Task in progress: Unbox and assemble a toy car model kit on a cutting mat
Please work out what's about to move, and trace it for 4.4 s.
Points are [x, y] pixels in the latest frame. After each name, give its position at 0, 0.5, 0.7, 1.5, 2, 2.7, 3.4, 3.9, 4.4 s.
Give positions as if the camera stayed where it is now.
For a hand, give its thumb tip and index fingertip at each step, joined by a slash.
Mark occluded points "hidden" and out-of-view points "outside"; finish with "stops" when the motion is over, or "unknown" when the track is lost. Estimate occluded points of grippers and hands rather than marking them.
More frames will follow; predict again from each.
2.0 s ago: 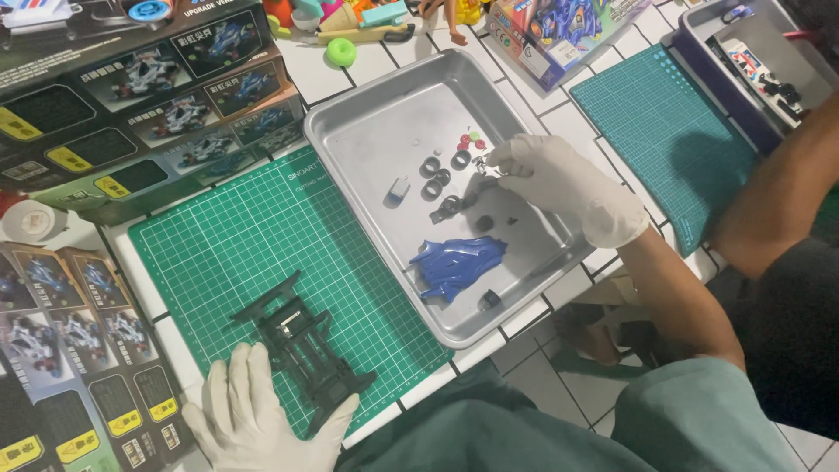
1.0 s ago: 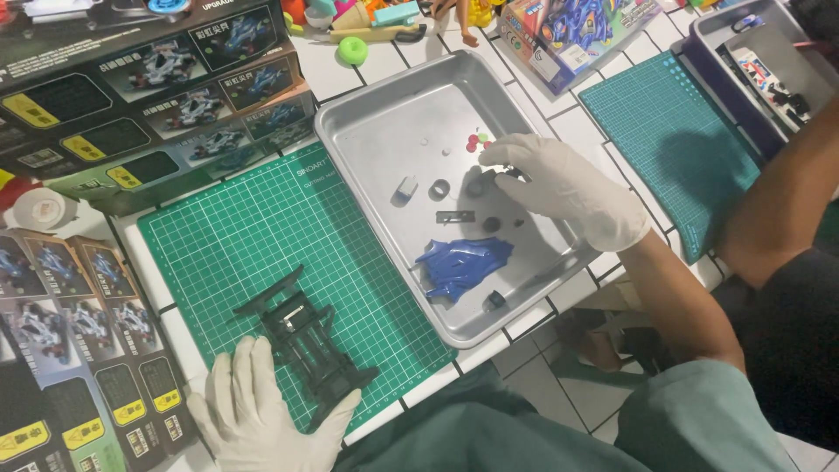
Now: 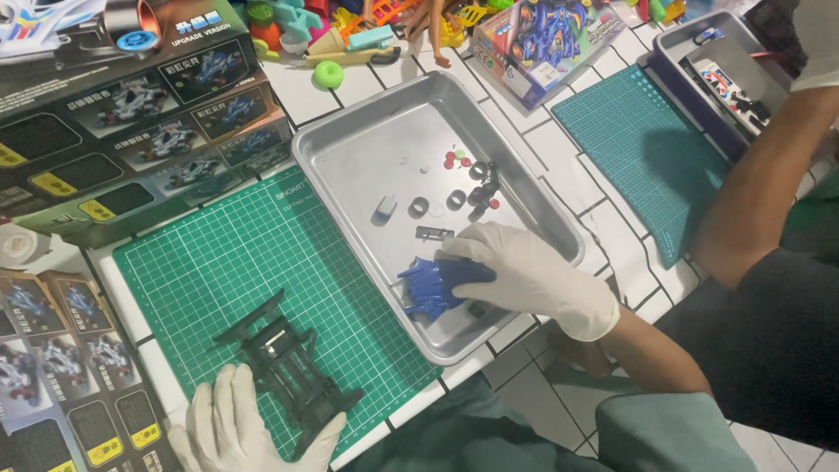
black toy tire: [478, 170] [478, 170] [478, 170] [476, 176] hidden hidden hidden hidden [450, 182]
right hand: [458, 290]/[445, 251] [509, 192]/[476, 188] [511, 177]/[486, 164] [511, 187]/[475, 176] [482, 180]/[454, 165] [472, 181]/[457, 159] [475, 190]/[454, 163] [455, 184]/[429, 151] [321, 308]/[270, 283]

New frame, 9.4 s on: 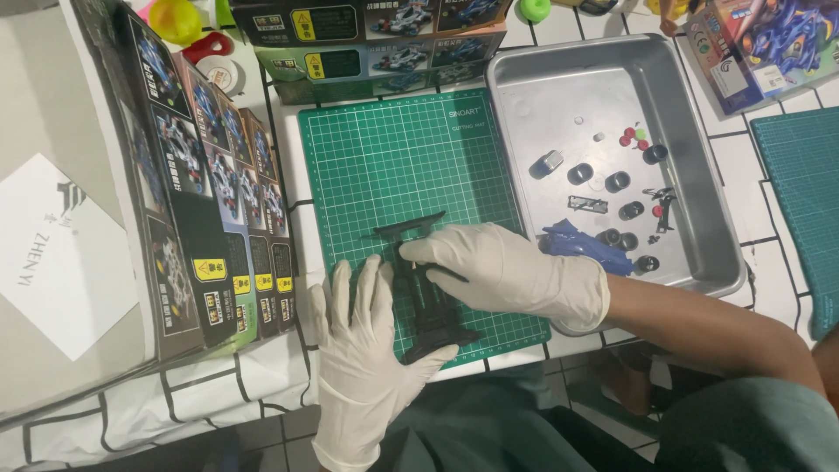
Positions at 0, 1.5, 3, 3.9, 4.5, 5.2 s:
left hand: [462, 351]/[382, 268] [461, 351]/[383, 265] [462, 352]/[382, 266] [460, 351]/[383, 266] [442, 353]/[375, 260] [429, 375]/[381, 261]
right hand: [434, 268]/[410, 249] [434, 273]/[405, 249] [455, 257]/[407, 248] [452, 251]/[412, 239] [526, 181]/[497, 159] [559, 165]/[550, 157]

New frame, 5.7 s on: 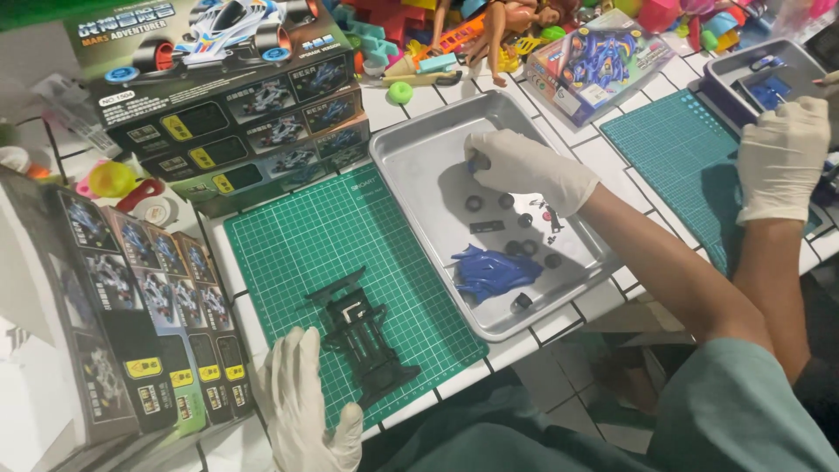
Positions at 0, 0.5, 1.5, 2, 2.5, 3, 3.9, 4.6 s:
small silver motor with blue cap: [476, 163] [470, 155] [390, 339] [420, 355] [420, 363] [405, 376] [391, 384] [406, 396]
left hand: [349, 408]/[308, 331] [344, 413]/[302, 338] [381, 369]/[366, 364] [408, 385]/[396, 374] [425, 374]/[400, 371] [407, 385]/[401, 392] [418, 402]/[362, 367] [427, 415]/[399, 395]
right hand: [491, 166]/[480, 171] [483, 169]/[464, 157] [386, 364]/[383, 328] [431, 365]/[415, 327] [426, 375]/[412, 341] [409, 383]/[392, 358] [388, 389]/[378, 370] [387, 396]/[374, 380]

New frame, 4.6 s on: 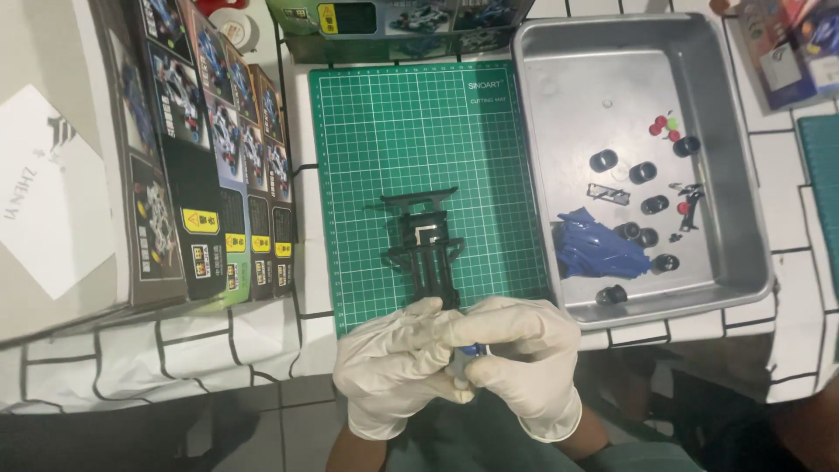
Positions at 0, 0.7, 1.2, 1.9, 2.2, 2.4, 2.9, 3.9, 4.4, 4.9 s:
small silver motor with blue cap: [465, 357] [459, 332] [469, 347] [518, 349] [488, 316] [466, 311] [460, 308] [471, 290] hidden hidden
left hand: [473, 378]/[451, 348] [474, 354]/[451, 319] [471, 357]/[455, 329] [501, 357]/[488, 318] [481, 334]/[465, 300] [442, 311]/[436, 293] [446, 325]/[425, 285] [436, 328]/[384, 254] [462, 333]/[383, 240] [458, 341]/[385, 242]
right hand: [470, 369]/[447, 335] [457, 349]/[457, 301] [466, 365]/[463, 313] [518, 356]/[523, 321] [486, 332]/[502, 301] [464, 345]/[482, 295] [473, 315]/[480, 289] [485, 300]/[481, 290] [434, 240]/[426, 234] [438, 240]/[421, 234]

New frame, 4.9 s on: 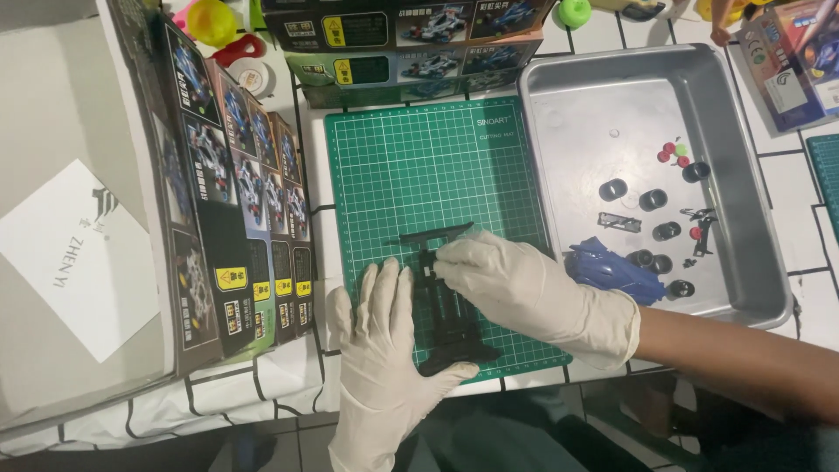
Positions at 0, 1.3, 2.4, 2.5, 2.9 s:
right hand: [457, 270]/[440, 266] [500, 270]/[444, 260] [464, 281]/[452, 263] [444, 292]/[444, 263] [436, 291]/[439, 269]

